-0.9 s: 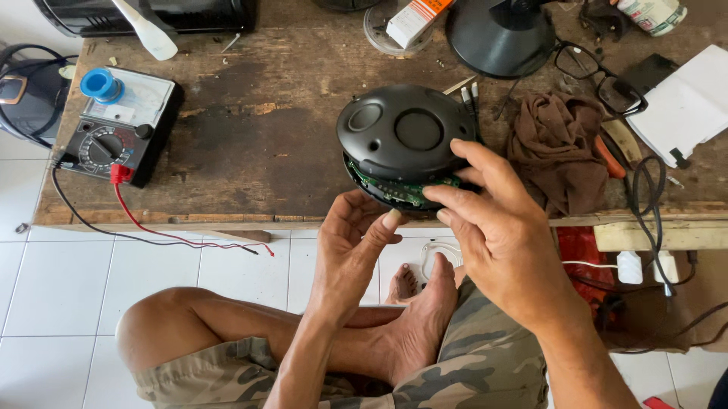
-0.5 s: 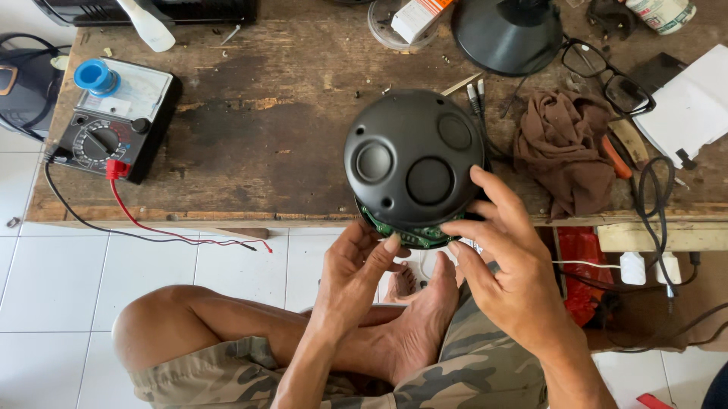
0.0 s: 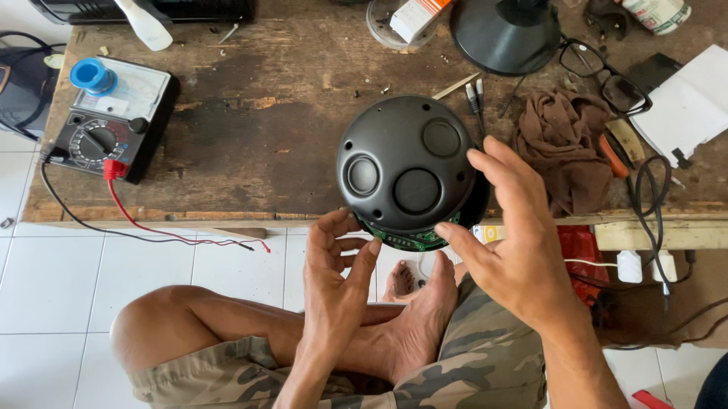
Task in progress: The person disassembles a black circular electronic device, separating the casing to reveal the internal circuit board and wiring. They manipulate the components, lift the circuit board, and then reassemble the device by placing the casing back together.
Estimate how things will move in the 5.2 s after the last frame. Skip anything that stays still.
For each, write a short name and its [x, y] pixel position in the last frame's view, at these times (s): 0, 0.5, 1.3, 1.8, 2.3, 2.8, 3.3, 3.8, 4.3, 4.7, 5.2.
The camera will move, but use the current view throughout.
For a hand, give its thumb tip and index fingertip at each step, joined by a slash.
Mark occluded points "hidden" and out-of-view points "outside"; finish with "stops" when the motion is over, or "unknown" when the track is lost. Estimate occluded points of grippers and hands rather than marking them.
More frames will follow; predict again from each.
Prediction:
black domed speaker cover: [406, 162] [404, 163] [414, 162] [423, 141] [427, 135] [428, 134] [423, 135] [441, 113] [442, 111] [455, 126] [474, 127]
green circuit board: [412, 236] [412, 236] [412, 236] [412, 236] [412, 236] [411, 220] [402, 207] [405, 195] [420, 197] [429, 199] [427, 205]
left hand: [374, 244]/[350, 216] [359, 218]/[334, 175] [351, 173]/[336, 142] [345, 134]/[344, 120] [355, 201]/[349, 177] [374, 206]/[362, 200] [354, 168]/[346, 161] [390, 209]/[365, 157] [428, 191]/[467, 164] [461, 243]/[475, 213] [457, 249]/[475, 225]
right hand: [442, 226]/[473, 156] [453, 182]/[469, 136] [471, 159]/[475, 118] [443, 204]/[479, 92] [450, 183]/[469, 125] [452, 182]/[475, 125] [449, 181]/[468, 126] [464, 150]/[483, 106] [471, 145]/[482, 96] [508, 171]/[507, 113] [547, 174]/[529, 111]

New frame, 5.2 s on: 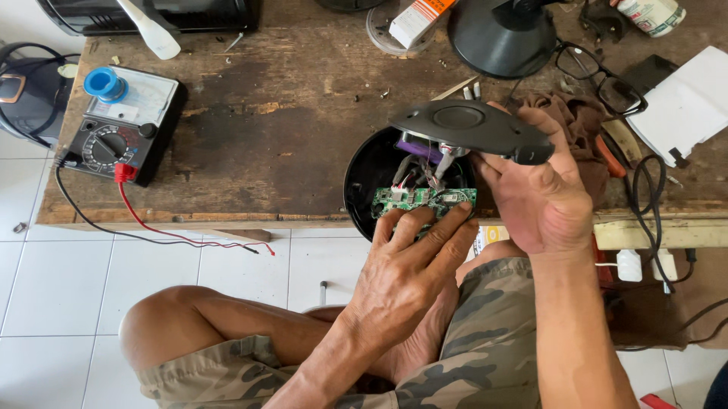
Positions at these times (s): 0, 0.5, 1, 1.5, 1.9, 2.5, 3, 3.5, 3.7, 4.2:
black domed speaker cover: [470, 130] [474, 128] [456, 154] [454, 142] [452, 138] [450, 145] [448, 154] [455, 158] [455, 159] [460, 155]
green circuit board: [423, 203] [424, 204] [416, 207] [419, 201] [414, 196] [408, 200] [388, 193] [392, 197] stops
black bowl-shaped casing: [408, 187] [408, 187] [408, 187] [408, 187] [397, 181] [396, 179] [386, 175] stops
left hand: [455, 247]/[471, 224] [460, 246]/[476, 224] [459, 243]/[472, 227] [460, 244]/[474, 210] [454, 234]/[469, 203] [446, 239]/[456, 230] [385, 221]/[360, 199] [355, 213]/[370, 201] [361, 216]/[375, 204] [359, 213]/[383, 201]
right hand: [540, 173]/[523, 113] [545, 166]/[537, 183] [518, 171]/[517, 140] [530, 148]/[522, 122] [524, 148]/[524, 126] [525, 163]/[512, 132] [525, 166]/[512, 136] [532, 166]/[513, 135] [532, 169]/[512, 138] [540, 164]/[524, 129]

